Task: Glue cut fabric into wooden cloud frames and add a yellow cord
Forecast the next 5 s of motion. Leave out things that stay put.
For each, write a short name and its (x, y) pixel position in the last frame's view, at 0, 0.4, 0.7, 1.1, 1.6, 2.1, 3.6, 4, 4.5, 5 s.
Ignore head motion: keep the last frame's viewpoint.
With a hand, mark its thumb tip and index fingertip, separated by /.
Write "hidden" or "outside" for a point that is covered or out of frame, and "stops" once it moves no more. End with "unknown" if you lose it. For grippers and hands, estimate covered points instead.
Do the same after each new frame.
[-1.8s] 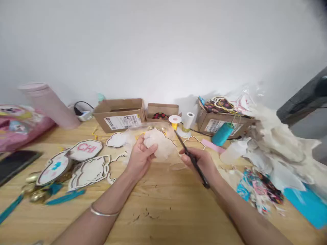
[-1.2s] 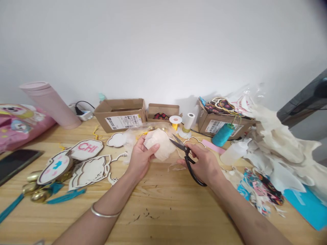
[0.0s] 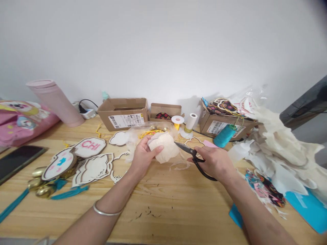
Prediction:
black scissors: (195, 157) (204, 147) (195, 152) (196, 151) (188, 152) (183, 151) (188, 167) (185, 164) (195, 158) (201, 175)
cloud-shaped piece with cream fabric: (163, 146) (165, 148) (173, 156) (176, 151) (167, 150) (152, 141) (164, 150) stops
left hand: (165, 146)/(158, 138) (166, 147)/(160, 139) (173, 156)/(169, 144) (178, 157)/(178, 146) (173, 152)/(175, 146) (158, 143)/(156, 136) (173, 151)/(170, 143) (173, 152)/(171, 145) (173, 152)/(173, 145) (170, 150)/(169, 141)
right hand: (189, 156)/(196, 156) (194, 147)/(192, 144) (183, 157)/(185, 147) (185, 152)/(189, 146) (176, 156)/(181, 147) (182, 153)/(171, 150) (182, 165)/(188, 154) (179, 160)/(186, 153) (184, 153)/(187, 158) (194, 176)/(185, 176)

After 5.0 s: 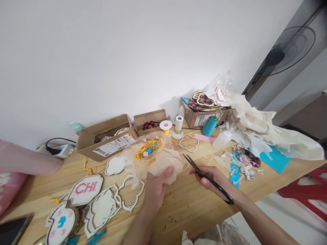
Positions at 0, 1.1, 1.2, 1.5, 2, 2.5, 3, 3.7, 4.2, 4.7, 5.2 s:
black scissors: (203, 176) (202, 183) (203, 184) (204, 184) (205, 185) (205, 185) (205, 187) (202, 188) (202, 192) (204, 193) (202, 190)
right hand: (200, 182)/(191, 180) (193, 184)/(195, 191) (195, 184)/(196, 192) (197, 185)/(200, 197) (196, 185)/(201, 196) (198, 185)/(200, 197) (194, 189)/(200, 197) (192, 192)/(196, 198) (195, 204)/(190, 193) (196, 197)/(189, 196) (193, 194)/(192, 198)

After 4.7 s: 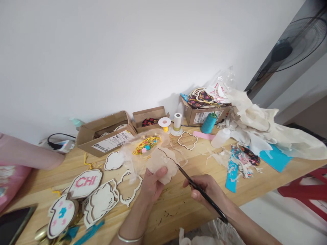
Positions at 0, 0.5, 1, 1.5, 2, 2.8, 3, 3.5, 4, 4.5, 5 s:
black scissors: (199, 189) (197, 186) (197, 186) (198, 186) (199, 187) (201, 189) (203, 189) (208, 189) stops
cloud-shaped piece with cream fabric: (162, 164) (162, 164) (162, 165) (163, 166) (164, 166) (164, 168) (165, 169) (166, 171) stops
left hand: (166, 166)/(161, 153) (166, 166)/(162, 154) (167, 167)/(163, 154) (168, 168)/(165, 156) (168, 170)/(166, 155) (170, 173)/(169, 161) (170, 174)/(170, 161) (171, 176)/(169, 164) (171, 178)/(168, 165) stops
right hand: (190, 193)/(184, 192) (187, 190)/(188, 194) (189, 193)/(186, 191) (193, 190)/(186, 192) (191, 190)/(193, 196) (196, 198)/(191, 193) (192, 194)/(194, 195) (196, 197)/(203, 198) (202, 207)/(197, 196) (194, 195)/(202, 198) (194, 196)/(203, 193)

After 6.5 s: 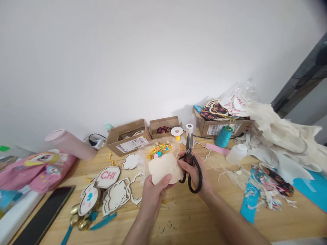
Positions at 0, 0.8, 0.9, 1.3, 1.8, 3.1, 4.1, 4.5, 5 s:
black scissors: (190, 159) (184, 172) (183, 172) (183, 166) (187, 168) (192, 167) stops
cloud-shaped piece with cream fabric: (165, 169) (154, 153) (156, 153) (158, 156) (160, 158) stops
left hand: (171, 173)/(169, 167) (162, 155)/(156, 149) (163, 154)/(156, 148) (164, 155)/(159, 150) (165, 158)/(160, 152) (165, 158)/(161, 149) stops
right hand: (179, 159)/(180, 156) (174, 172)/(171, 169) (173, 171)/(174, 166) (176, 165)/(179, 155) (182, 168)/(184, 159) (187, 166)/(190, 162) (188, 172)/(189, 165) (188, 168)/(190, 163) (187, 167)/(191, 164)

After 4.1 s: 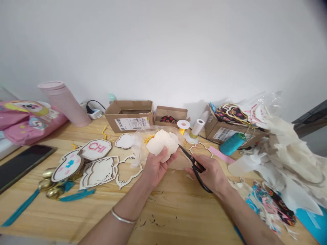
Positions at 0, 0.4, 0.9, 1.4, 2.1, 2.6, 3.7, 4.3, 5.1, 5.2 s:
left hand: (168, 147)/(164, 136) (169, 147)/(164, 136) (169, 147)/(165, 137) (169, 146)/(166, 137) (169, 148)/(165, 137) (170, 148)/(167, 138) (172, 150)/(167, 139) (173, 150)/(168, 139) stops
right hand: (187, 168)/(189, 161) (189, 163)/(190, 160) (189, 163)/(192, 160) (189, 163)/(193, 162) (188, 167)/(190, 158) (189, 163)/(192, 160) (189, 162)/(192, 159) (191, 161)/(193, 161) (191, 162)/(193, 156) (191, 162)/(193, 156)

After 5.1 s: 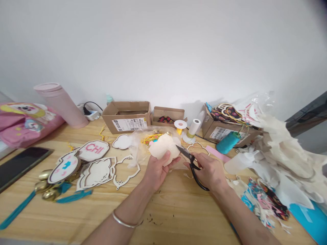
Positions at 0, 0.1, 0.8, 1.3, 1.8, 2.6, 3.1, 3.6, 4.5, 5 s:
black scissors: (192, 163) (192, 163) (193, 163) (193, 163) (199, 163) (192, 164) (192, 163) (196, 159) (194, 165) (195, 165)
right hand: (187, 161)/(190, 155) (187, 161)/(190, 155) (188, 160)/(192, 158) (189, 160)/(193, 162) (191, 168)/(192, 164) (187, 163)/(191, 162) (187, 161)/(191, 163) (195, 159)/(186, 157) (188, 165)/(193, 164) (188, 165)/(193, 164)

